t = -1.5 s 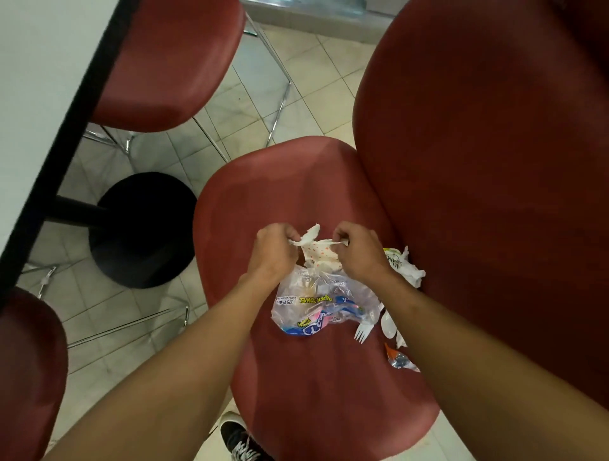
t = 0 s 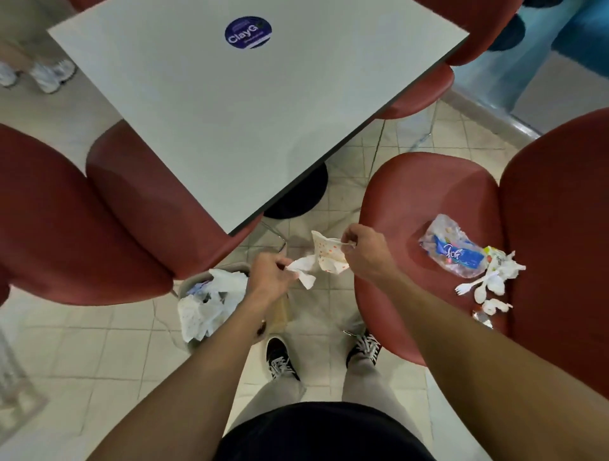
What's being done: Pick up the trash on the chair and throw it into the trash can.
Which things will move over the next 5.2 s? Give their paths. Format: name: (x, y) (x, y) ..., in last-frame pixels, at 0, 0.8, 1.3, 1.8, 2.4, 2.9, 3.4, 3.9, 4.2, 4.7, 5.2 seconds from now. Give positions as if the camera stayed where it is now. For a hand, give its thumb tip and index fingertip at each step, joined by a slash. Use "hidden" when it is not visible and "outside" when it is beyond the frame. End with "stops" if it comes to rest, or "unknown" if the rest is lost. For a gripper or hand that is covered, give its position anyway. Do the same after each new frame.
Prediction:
white tissue piece: (303, 269) (196, 286) hidden hidden hidden hidden hidden hidden hidden hidden hidden
stained paper napkin: (329, 253) (212, 289) (220, 297) stops
yellow and white wrapper: (491, 255) (491, 255) (491, 255) (491, 255) (491, 255) (491, 255) (495, 254) (506, 234) (494, 220) (413, 232) (280, 262)
twisted white tissue: (509, 266) (509, 266) (509, 266) (509, 266) (509, 266) (509, 266) (502, 264) (521, 257) (521, 245) (441, 244) (331, 258)
left hand: (298, 275)/(296, 266) (196, 296)/(188, 299) (201, 292)/(197, 285) (258, 276)/(256, 274) (397, 260)/(395, 251) (488, 252)/(489, 244) (486, 252)/(497, 246) (489, 236)/(503, 226) (478, 226)/(490, 210) (401, 242)/(408, 218) (274, 272)/(273, 246)
right hand: (350, 246)/(342, 244) (226, 292)/(219, 287) (239, 306)/(232, 298) (306, 278)/(302, 266) (441, 281)/(439, 265) (507, 282)/(511, 268) (507, 269)/(509, 256) (534, 262)/(532, 255) (530, 251)/(528, 240) (449, 250)/(445, 238) (339, 263)/(342, 250)

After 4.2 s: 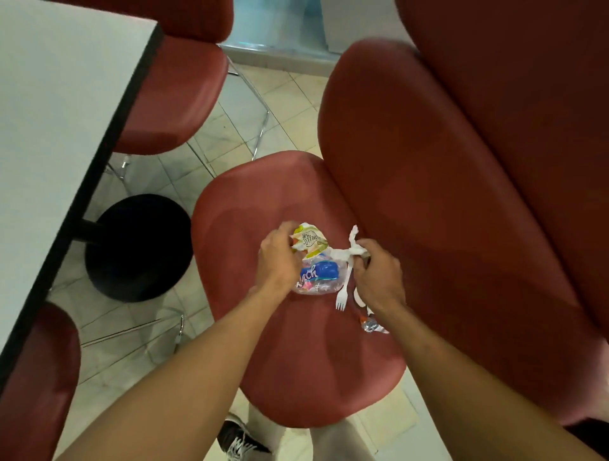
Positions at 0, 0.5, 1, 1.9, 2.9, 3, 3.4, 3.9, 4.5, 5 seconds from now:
yellow and white wrapper: (309, 240) (188, 354) outside outside outside stops
twisted white tissue: (352, 248) (237, 340) outside outside hidden hidden hidden hidden hidden hidden
left hand: (297, 255)/(300, 228) (181, 374)/(174, 337) outside outside outside outside (117, 457)/(106, 430) (284, 345)/(277, 320) (365, 284)/(378, 274) (364, 283)/(372, 278)
right hand: (358, 259)/(353, 243) (236, 358)/(232, 336) outside/(91, 457) outside outside outside (167, 456)/(172, 408) (329, 355)/(338, 323) (375, 309)/(378, 288) (382, 302)/(383, 294)

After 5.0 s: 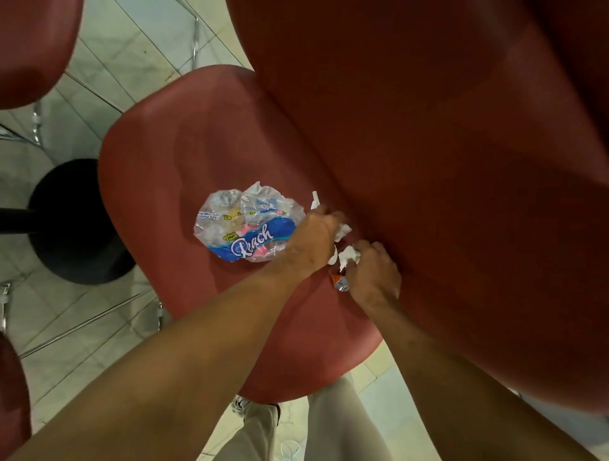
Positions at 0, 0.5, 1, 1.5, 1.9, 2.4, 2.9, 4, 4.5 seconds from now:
white tissue wad: (342, 231) (268, 272) (126, 419) outside outside outside hidden hidden hidden
small crumpled white tissue: (348, 257) (310, 302) (192, 414) outside outside outside hidden hidden hidden
left hand: (328, 238)/(338, 229) (255, 298)/(266, 265) outside/(102, 436) outside outside outside outside (175, 368)/(150, 319) (259, 202)/(259, 188)
right hand: (353, 258)/(355, 246) (311, 315)/(313, 289) (185, 444)/(191, 402) outside outside outside outside (268, 367)/(272, 315) (334, 289)/(326, 258)

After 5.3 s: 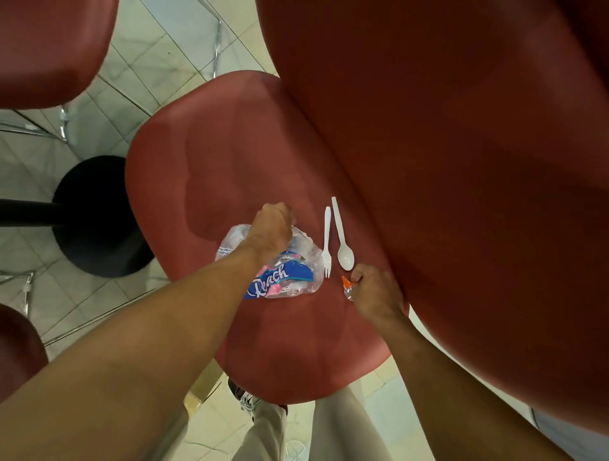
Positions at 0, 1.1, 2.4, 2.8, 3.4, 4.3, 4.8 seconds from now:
narrow white tissue strip: hidden (122, 441) outside hidden hidden hidden hidden
orange and silver foil wrapper: (348, 287) (186, 420) outside outside outside stops
clear plastic bag with blue label: (273, 264) (273, 264) (273, 264) (273, 264) (273, 264) (273, 264) (257, 256)
left hand: (278, 224)/(292, 222) (81, 449)/(93, 438) outside outside outside (169, 396)/(176, 380) (199, 334)/(204, 321)
right hand: (351, 285)/(351, 279) (164, 446)/(166, 432) outside outside outside (227, 323)/(226, 271) (266, 275)/(249, 248)

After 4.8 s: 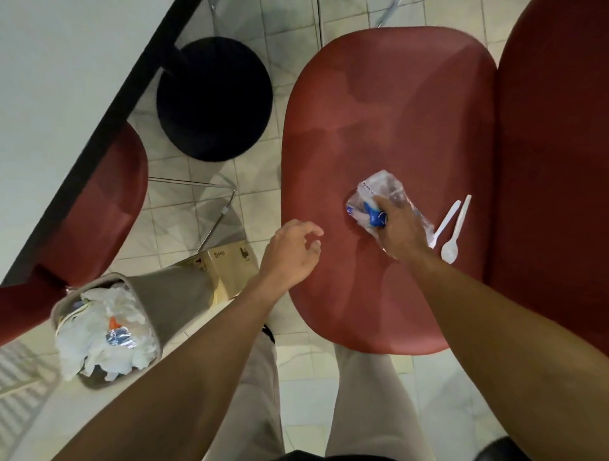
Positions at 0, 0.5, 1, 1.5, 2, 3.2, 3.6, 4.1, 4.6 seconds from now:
clear plastic bag with blue label: (383, 206) (330, 236) (177, 304) (71, 343) (112, 325) (102, 344) (93, 334) stops
left hand: (317, 241)/(324, 233) (317, 284)/(310, 217) (169, 331)/(159, 297) (52, 358)/(38, 359) (79, 348)/(94, 339) (20, 362)/(24, 339) (45, 358)/(53, 334) (130, 324)/(139, 300) (298, 282)/(309, 265)
right hand: (377, 227)/(375, 196) (330, 246)/(328, 231) (147, 326)/(164, 314) (77, 391)/(54, 362) (101, 367)/(88, 342) (72, 365)/(83, 356) (100, 359)/(111, 336) (186, 331)/(198, 304) (354, 299)/(361, 273)

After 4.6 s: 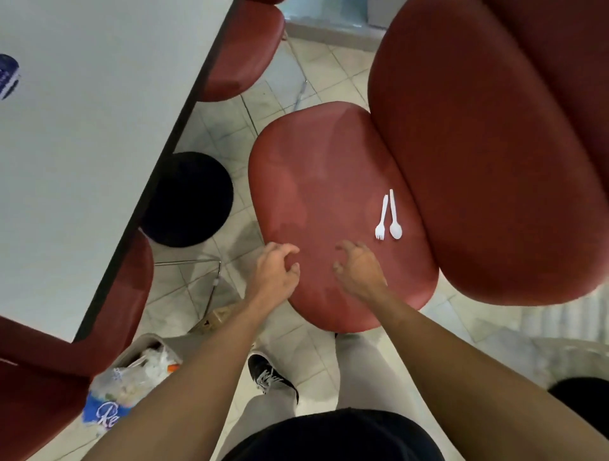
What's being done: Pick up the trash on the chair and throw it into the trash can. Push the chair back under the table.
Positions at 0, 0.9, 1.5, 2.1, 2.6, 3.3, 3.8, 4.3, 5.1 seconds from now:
white plastic fork: (383, 218) (384, 215) (381, 218) (366, 214) (310, 250) (206, 324) (178, 356) (172, 364) (152, 354)
white plastic spoon: (394, 215) (395, 211) (391, 214) (392, 218) (328, 255) (210, 323) (182, 354) (178, 361) (158, 350)
left hand: (296, 262)/(299, 249) (388, 229)/(383, 216) (386, 231)/(381, 221) (377, 233)/(367, 225) (312, 269)/(307, 267) (192, 347)/(196, 358) (122, 401)/(122, 399) (105, 420)/(103, 425) (163, 383)/(166, 381)
right hand: (337, 263)/(336, 247) (398, 222)/(398, 213) (392, 227)/(392, 224) (395, 226)/(391, 223) (333, 272)/(324, 268) (199, 354)/(197, 350) (173, 380)/(161, 384) (157, 388)/(156, 388) (191, 372)/(208, 345)

